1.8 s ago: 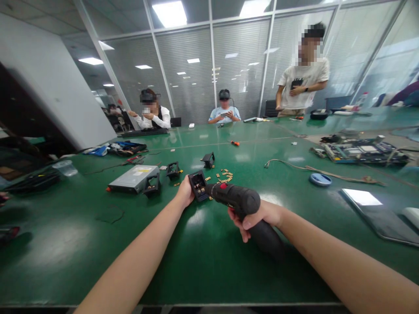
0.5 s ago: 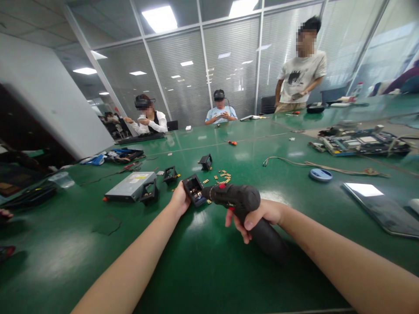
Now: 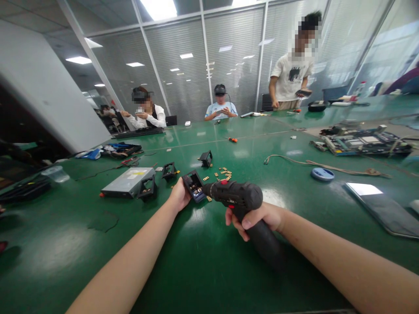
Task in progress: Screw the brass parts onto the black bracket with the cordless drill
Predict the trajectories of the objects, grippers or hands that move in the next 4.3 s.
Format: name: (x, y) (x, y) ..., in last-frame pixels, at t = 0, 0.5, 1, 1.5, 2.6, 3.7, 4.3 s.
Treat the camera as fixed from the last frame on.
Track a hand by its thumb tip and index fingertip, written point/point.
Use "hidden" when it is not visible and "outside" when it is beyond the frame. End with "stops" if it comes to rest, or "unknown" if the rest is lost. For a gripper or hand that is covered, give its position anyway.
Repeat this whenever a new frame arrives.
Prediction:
black and red cordless drill: (244, 204) (242, 206) (242, 207) (242, 206) (241, 207) (239, 211) (239, 211)
left hand: (187, 177)/(197, 176) (187, 177)/(198, 176) (187, 177)/(196, 176) (187, 177)/(197, 176) (186, 177)/(196, 177) (180, 173)/(191, 177) (178, 173)/(189, 177)
right hand: (246, 229)/(229, 224) (244, 233)/(228, 227) (245, 232)/(229, 226) (245, 232)/(228, 226) (244, 233)/(228, 225) (240, 240)/(230, 229) (240, 240)/(230, 230)

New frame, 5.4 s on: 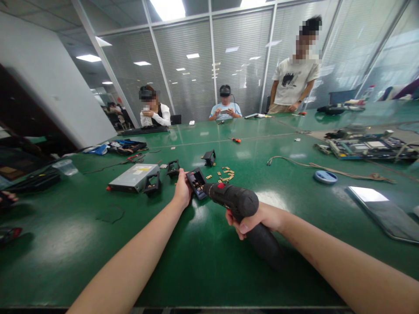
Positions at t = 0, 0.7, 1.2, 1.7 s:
left hand: (181, 170)/(192, 173) (190, 168)/(195, 172) (191, 169)/(195, 173) (199, 182)/(195, 175)

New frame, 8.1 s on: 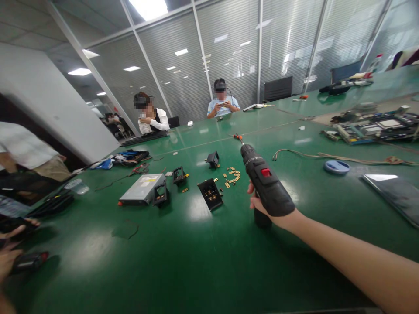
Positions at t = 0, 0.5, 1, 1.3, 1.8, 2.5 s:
black and red cordless drill: (265, 187) (262, 182) (263, 182) (263, 182) (266, 184) (276, 210)
right hand: (249, 198)/(248, 187) (249, 200)/(251, 188) (249, 200)/(251, 187) (249, 200)/(252, 189) (249, 201)/(251, 191) (248, 230)/(246, 216)

